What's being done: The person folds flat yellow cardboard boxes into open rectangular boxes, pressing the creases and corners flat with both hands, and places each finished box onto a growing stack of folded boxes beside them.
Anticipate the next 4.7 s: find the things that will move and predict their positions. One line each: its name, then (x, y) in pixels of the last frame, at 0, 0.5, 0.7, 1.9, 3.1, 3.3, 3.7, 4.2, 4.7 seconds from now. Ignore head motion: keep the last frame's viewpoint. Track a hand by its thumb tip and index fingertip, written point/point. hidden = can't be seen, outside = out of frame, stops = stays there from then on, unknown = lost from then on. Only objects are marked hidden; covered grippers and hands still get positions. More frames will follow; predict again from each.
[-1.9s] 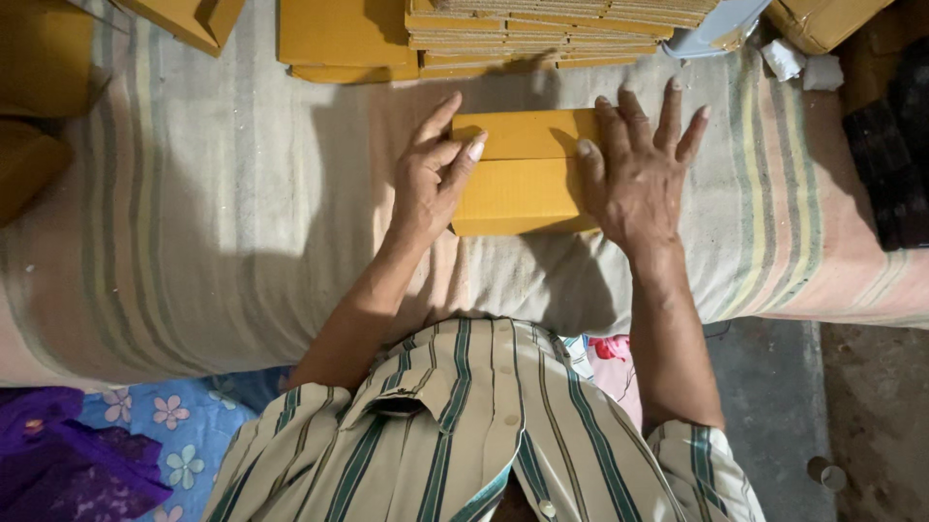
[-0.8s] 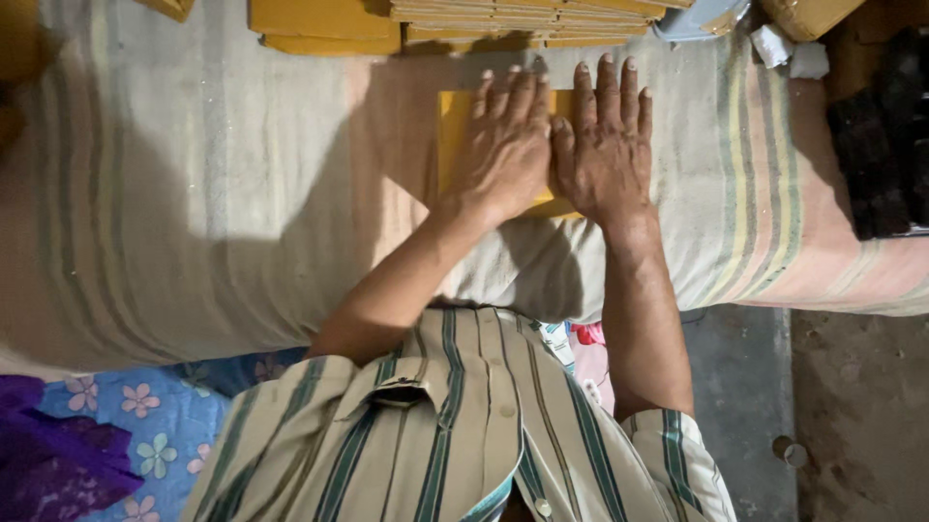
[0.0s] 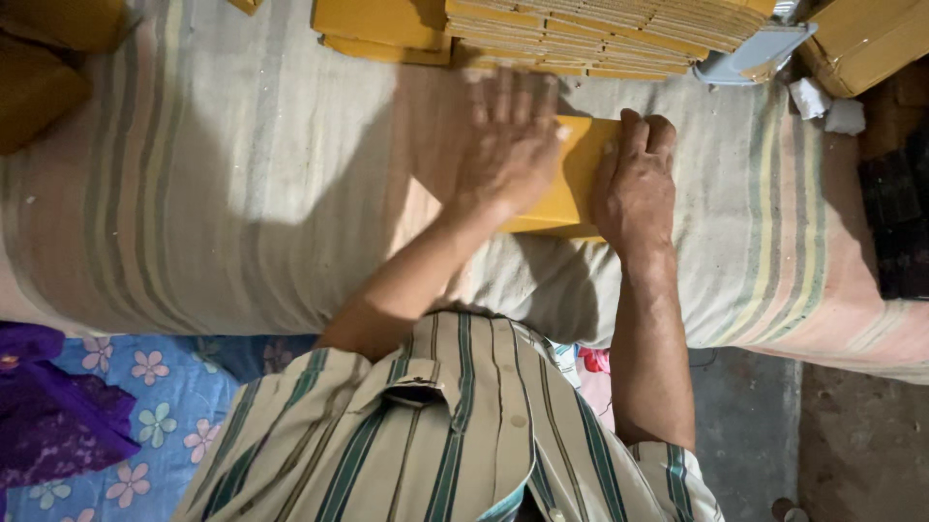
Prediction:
left hand: (568, 125)/(547, 71) (614, 125)/(606, 66) (561, 123)/(552, 63) (522, 137)/(526, 121) (538, 125)/(521, 122) (500, 132)/(497, 119) (526, 139)/(510, 84) (513, 159)/(494, 98) (508, 139)/(498, 77)
right hand: (610, 147)/(628, 111) (607, 155)/(626, 115) (616, 151)/(630, 112) (582, 124)/(608, 106) (566, 132)/(598, 122) (609, 135)/(637, 127) (603, 144)/(640, 103) (606, 165)/(653, 116) (613, 142)/(664, 96)

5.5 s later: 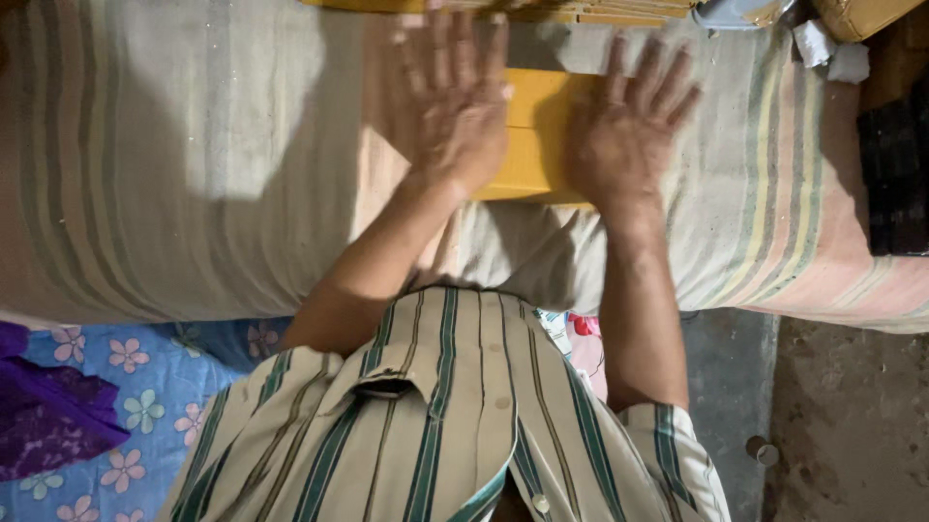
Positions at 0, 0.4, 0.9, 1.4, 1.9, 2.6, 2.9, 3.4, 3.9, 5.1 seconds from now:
left hand: (504, 89)/(489, 15) (518, 89)/(501, 17) (513, 99)/(515, 76) (501, 87)/(500, 81) (502, 235)/(507, 118) (508, 167)/(521, 110) (476, 189)/(466, 109) (480, 178)/(485, 107) (520, 184)/(532, 111) (486, 166)/(494, 126)
right hand: (574, 102)/(627, 43) (534, 98)/(581, 36) (552, 94)/(572, 77) (559, 81)/(573, 86) (520, 187)/(563, 106) (546, 172)/(553, 110) (563, 205)/(623, 114) (548, 207)/(600, 114) (544, 201)/(596, 120) (559, 160)/(565, 115)

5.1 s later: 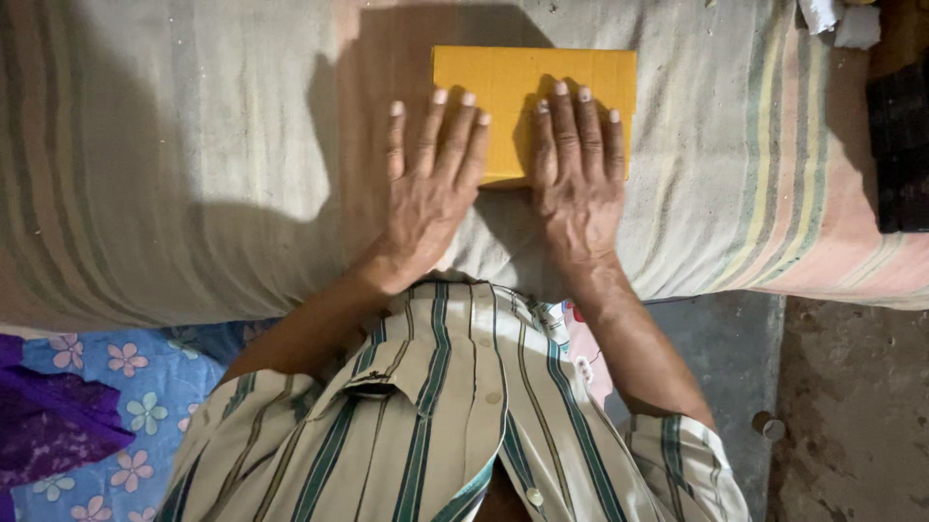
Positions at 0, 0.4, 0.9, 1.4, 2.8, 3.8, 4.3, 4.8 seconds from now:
left hand: (472, 154)/(476, 112) (471, 152)/(488, 117) (497, 172)/(477, 99) (473, 156)/(471, 104) (515, 47)/(501, 44) (519, 54)/(503, 48) (524, 51)/(501, 21) (491, 75)/(473, 10)
right hand: (548, 145)/(551, 96) (547, 154)/(555, 102) (531, 162)/(574, 96) (562, 155)/(583, 105) (546, 37)/(561, 42) (551, 31)/(576, 39) (573, 35)/outside (591, 52)/outside

